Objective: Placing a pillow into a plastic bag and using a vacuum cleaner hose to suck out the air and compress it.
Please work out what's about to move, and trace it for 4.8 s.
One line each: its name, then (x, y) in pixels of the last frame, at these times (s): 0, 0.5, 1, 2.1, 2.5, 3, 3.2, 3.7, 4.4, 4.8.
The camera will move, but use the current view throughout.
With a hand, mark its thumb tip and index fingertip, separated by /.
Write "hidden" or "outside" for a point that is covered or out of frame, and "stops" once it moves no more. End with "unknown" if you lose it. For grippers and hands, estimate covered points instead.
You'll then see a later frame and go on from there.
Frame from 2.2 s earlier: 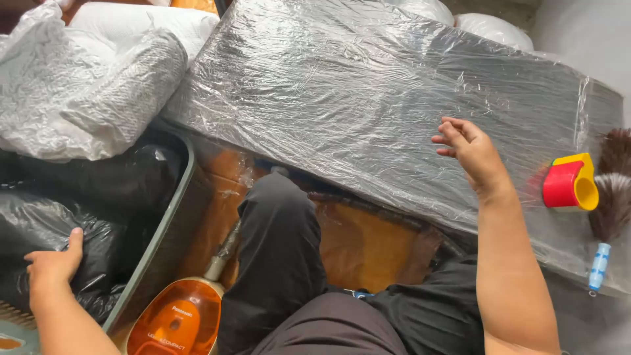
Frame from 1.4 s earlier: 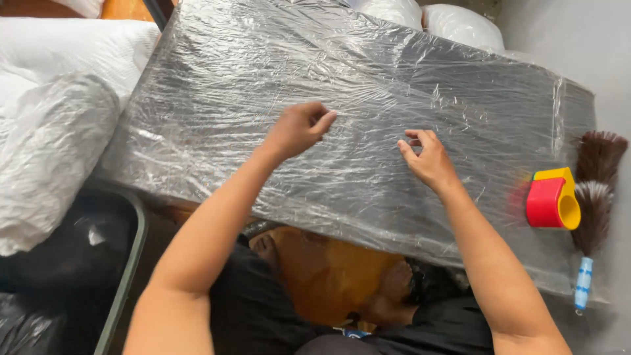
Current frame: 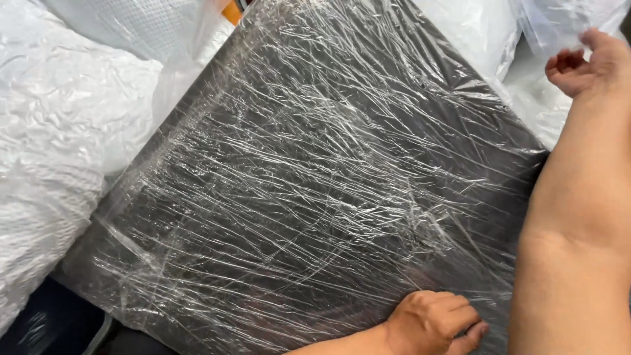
white pillow in clear plastic bag: (570, 22) outside hidden outside outside outside outside outside outside outside
left hand: (481, 323)/(466, 324) outside (527, 287)/(548, 287) outside outside outside outside outside outside outside

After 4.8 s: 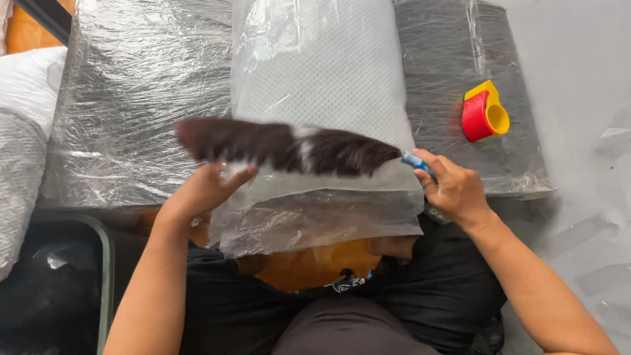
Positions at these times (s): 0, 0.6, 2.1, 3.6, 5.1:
white pillow in clear plastic bag: (320, 94) (322, 114) (326, 89) (344, 95) (339, 88)
brown feather duster with blue handle: (306, 148) (435, 55) (422, 26) outside (459, 47)
left hand: (263, 171)/(231, 155) (297, 220)/(261, 170) (417, 163)/(401, 83) (262, 180)/(247, 179) (251, 181)/(239, 170)
right hand: (423, 163)/(422, 144) (445, 131)/(449, 123) (394, 162)/(377, 155) (472, 79)/(478, 65) (450, 126)/(452, 116)

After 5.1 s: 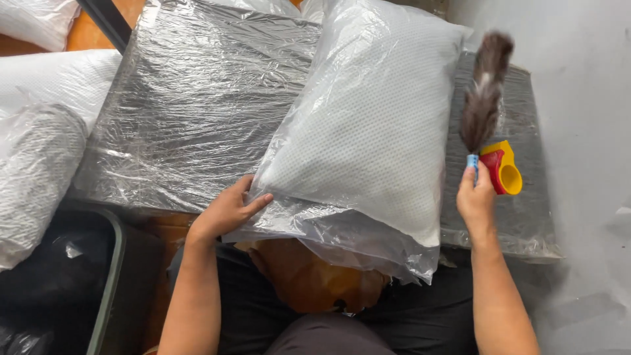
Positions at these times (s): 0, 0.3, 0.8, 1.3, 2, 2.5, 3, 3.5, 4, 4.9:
white pillow in clear plastic bag: (367, 123) (367, 128) (374, 124) (369, 121) (347, 96) (339, 104) (337, 117) (326, 129) (327, 123) (332, 117)
brown feather duster with blue handle: (485, 99) (332, 135) (426, 140) (533, 145) (533, 145) (533, 145) (534, 146) (557, 137) (311, 214) (437, 67)
left hand: (273, 200)/(262, 187) (274, 198)/(268, 191) (270, 196)/(267, 190) (294, 171)/(274, 169) (257, 163)/(243, 172) (231, 177)/(226, 186) (261, 228)/(261, 230) (294, 230)/(305, 228) (297, 245)/(309, 239) (307, 240)/(318, 236)
right hand: (470, 170)/(472, 160) (439, 170)/(436, 147) unknown

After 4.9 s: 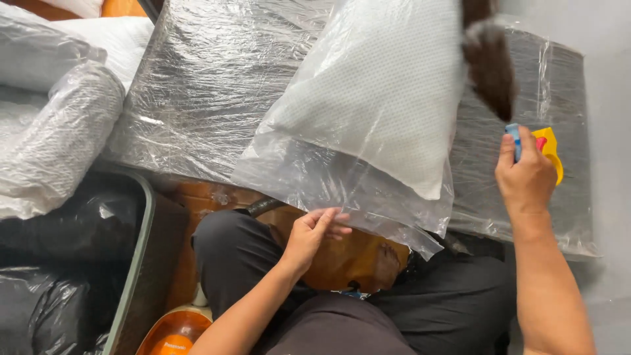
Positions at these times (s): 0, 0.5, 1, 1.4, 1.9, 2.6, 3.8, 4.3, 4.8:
white pillow in clear plastic bag: (367, 94) (377, 85) (379, 87) (379, 88) (373, 88) (388, 70) (319, 99) (320, 95) (320, 104)
brown feather duster with blue handle: (485, 44) (453, 30) (407, 30) (493, 47) (477, 95) (549, 15) (343, 76) (286, 205) (294, 95)
left hand: (330, 212)/(341, 211) (332, 213)/(343, 212) (334, 217)/(344, 216) (331, 213)/(341, 213) (327, 215)/(337, 215) (334, 148)/(294, 110) (136, 172)/(184, 147) (217, 201)/(207, 180) (202, 200)/(193, 182)
right hand: (503, 140)/(512, 131) (480, 137)/(489, 124) (486, 112)/(495, 104) (480, 127)/(478, 130) (471, 152)/(461, 162) (459, 120)/(477, 117) (435, 162)/(434, 140) (402, 195)/(398, 171) (405, 116)/(407, 100)

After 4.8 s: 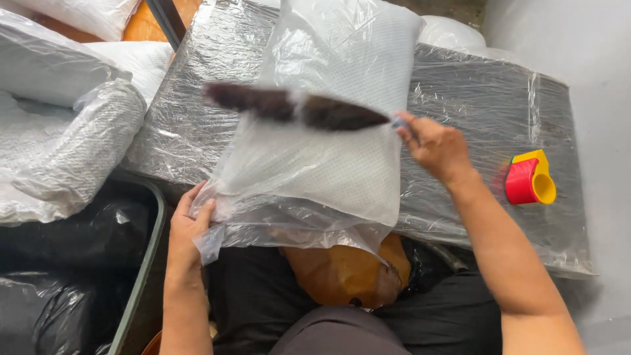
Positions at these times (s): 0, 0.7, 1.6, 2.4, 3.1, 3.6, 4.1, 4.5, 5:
white pillow in clear plastic bag: (325, 118) (329, 116) (366, 107) (358, 124) (360, 140) (340, 143) (333, 146) (336, 145) (329, 150)
brown feather duster with blue handle: (304, 108) (572, 164) (565, 158) (565, 158) (565, 158) (556, 163) (556, 213) (312, 216) (403, 144)
left hand: (217, 200)/(209, 184) (214, 181)/(219, 190) (407, 230)/(410, 217) (320, 139)/(285, 119) (280, 155)/(262, 152) (301, 217)/(309, 213) (297, 221)/(305, 217) (296, 228)/(304, 225) (300, 225)/(307, 224)
right hand: (402, 131)/(403, 117) (568, 207)/(587, 206) (433, 156)/(401, 157) (435, 155)/(424, 155) (457, 225)/(454, 217) (547, 231)/(563, 229) (552, 193)/(552, 197) (420, 227)/(416, 210) (445, 230)/(449, 214)

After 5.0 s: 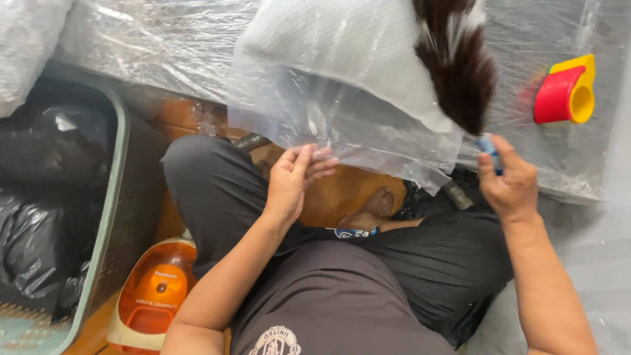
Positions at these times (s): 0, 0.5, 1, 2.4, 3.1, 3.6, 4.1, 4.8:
white pillow in clear plastic bag: (345, 54) (367, 49) (375, 63) (366, 48) (365, 51) (358, 47) stops
brown feather duster with blue handle: (456, 44) outside outside stops
grey vacuum cleaner hose: (456, 195) (456, 195) (456, 195) (557, 241) (464, 201) (458, 195) (451, 190) (453, 180)
left hand: (307, 150)/(315, 150) (314, 153)/(321, 151) (362, 180)/(368, 175) (418, 179)/(412, 175) (420, 171)/(413, 165) (426, 173)/(416, 167) (422, 176)/(413, 168) (423, 179)/(417, 175)
right hand: (474, 161)/(482, 143) (623, 157)/outside (503, 210)/(501, 213) (534, 228)/(538, 237) (458, 218)/(459, 198) (454, 209)/(455, 197) (445, 202)/(448, 193) (447, 193)/(456, 163)

